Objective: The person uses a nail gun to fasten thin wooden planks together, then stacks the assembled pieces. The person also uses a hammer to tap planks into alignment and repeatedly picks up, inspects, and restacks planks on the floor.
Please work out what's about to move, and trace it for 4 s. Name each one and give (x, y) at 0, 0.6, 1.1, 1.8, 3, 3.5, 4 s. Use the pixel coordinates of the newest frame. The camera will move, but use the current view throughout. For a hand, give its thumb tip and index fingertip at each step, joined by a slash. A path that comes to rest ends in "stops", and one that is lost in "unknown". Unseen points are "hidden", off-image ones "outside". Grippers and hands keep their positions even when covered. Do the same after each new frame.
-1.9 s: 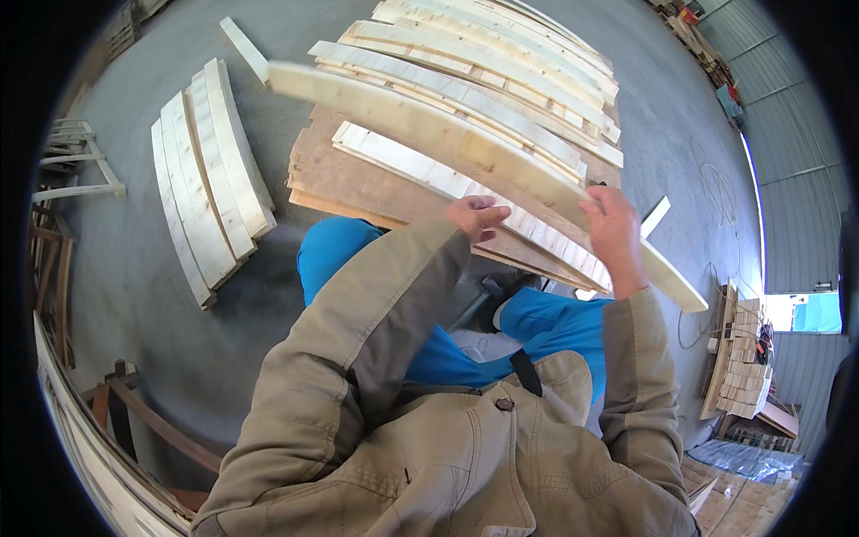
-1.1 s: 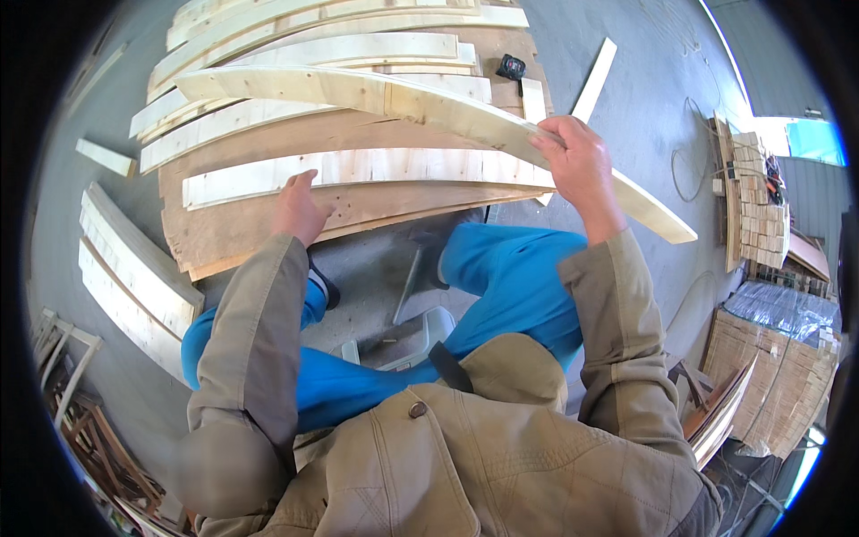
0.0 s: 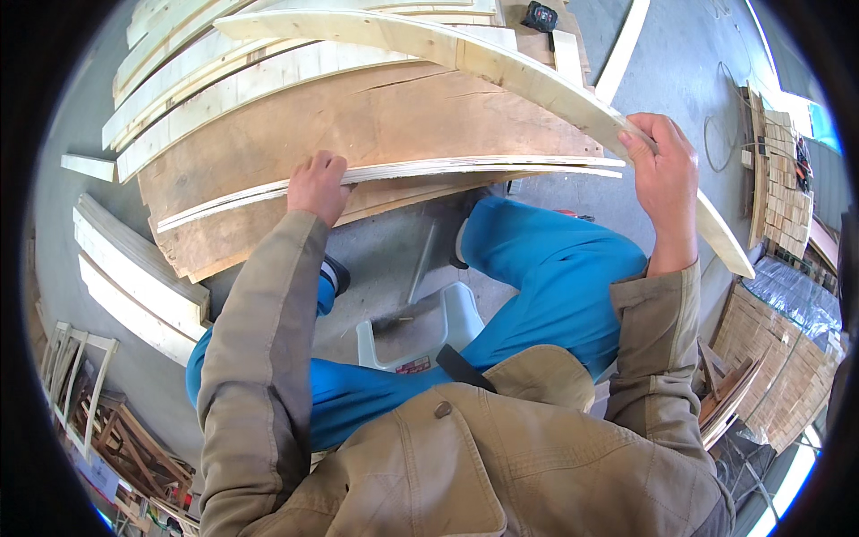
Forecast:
thin curved wooden plank: (490, 62) (460, 63) (461, 61) (512, 85) (433, 83) (368, 196) (365, 217)
pair of thin curved wooden planks: (383, 170) (373, 173) (365, 171) (382, 168) (358, 167) (372, 162) (372, 162)
left hand: (350, 183)/(341, 174) (350, 183)/(351, 175) (299, 188)/(295, 179) (294, 195)/(290, 168) (331, 208)/(295, 164) (312, 207)/(334, 189) (303, 211)/(324, 210)
right hand: (626, 135)/(633, 125) (626, 131)/(627, 122) (622, 129)/(625, 118) (610, 128)/(619, 120) (598, 143)/(609, 134) (517, 200)/(526, 188) (462, 233)/(466, 222)

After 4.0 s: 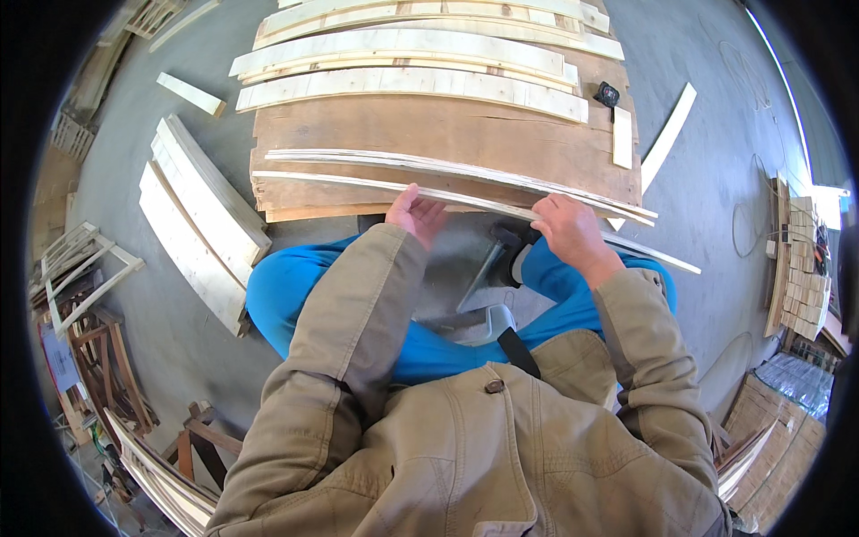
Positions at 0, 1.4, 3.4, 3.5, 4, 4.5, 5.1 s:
thin curved wooden plank: (463, 199) (464, 195) (476, 187) (473, 187) (464, 184) (445, 179) (416, 173)
left hand: (412, 182)/(424, 192) (402, 180)/(413, 182) (395, 170)/(406, 178) (396, 171)/(406, 179) (402, 170)/(414, 179) (414, 171)/(421, 185) (494, 215)/(486, 209)
right hand: (535, 225)/(541, 215) (527, 255)/(534, 251) (520, 206)/(522, 207) (519, 208)/(524, 208) (510, 222)/(514, 226) (506, 230)/(514, 225) (541, 179)/(548, 155)

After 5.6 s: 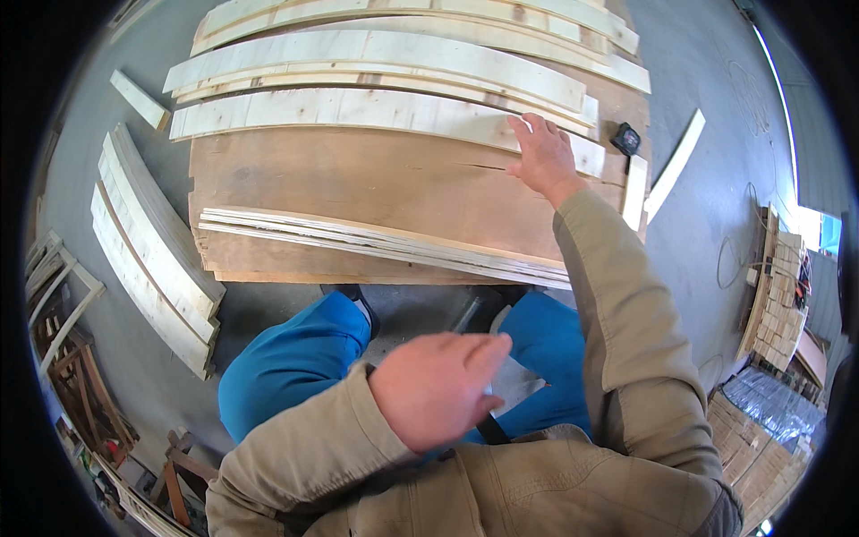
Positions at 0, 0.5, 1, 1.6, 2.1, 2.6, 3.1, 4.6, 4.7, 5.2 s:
thin curved wooden plank: (385, 254) (385, 254) (385, 254) (385, 254) (385, 254) (385, 254) (385, 254) (385, 254) (385, 254) (455, 279)
pair of thin curved wooden planks: (388, 239) (388, 239) (388, 239) (388, 239) (388, 239) (388, 239) (388, 239) (388, 239) (388, 239) (459, 267)
thin curved wooden plank: (383, 110) (381, 96) (369, 90) (405, 86) (462, 128) (465, 158) (496, 194) (464, 207) (460, 218) (451, 238)
left hand: (490, 406)/(505, 343) (473, 413)/(492, 354) (470, 410)/(491, 352) (474, 349)/(468, 302) (451, 314)/(447, 266) (452, 345)/(448, 314) (454, 410)/(453, 384) (402, 308)/(385, 277) (403, 299)/(379, 271) (391, 262)/(396, 263)
right hand: (516, 163)/(513, 122) (531, 128)/(528, 126) (532, 122)/(531, 119) (601, 137)/(605, 128) (654, 252)/(657, 240) (643, 272)/(645, 261) (664, 307)/(670, 291) (610, 255)/(614, 249) (607, 255)/(609, 250) (596, 270)/(596, 264)

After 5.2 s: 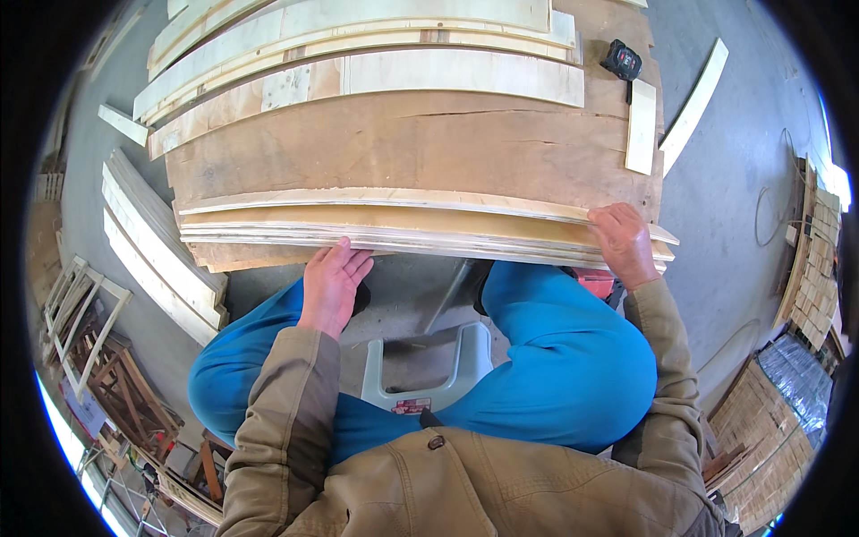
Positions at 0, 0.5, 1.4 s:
thin curved wooden plank: (413, 248) (425, 250) (452, 230)
pair of thin curved wooden planks: (413, 235) (426, 237) (453, 217)
thin curved wooden plank: (416, 200) (429, 209) (451, 196)
left hand: (343, 237)/(355, 236) (340, 239)/(351, 235) (333, 221)/(344, 219)
right hand: (596, 226)/(594, 219) (590, 245)/(594, 233) (579, 231)/(585, 209)

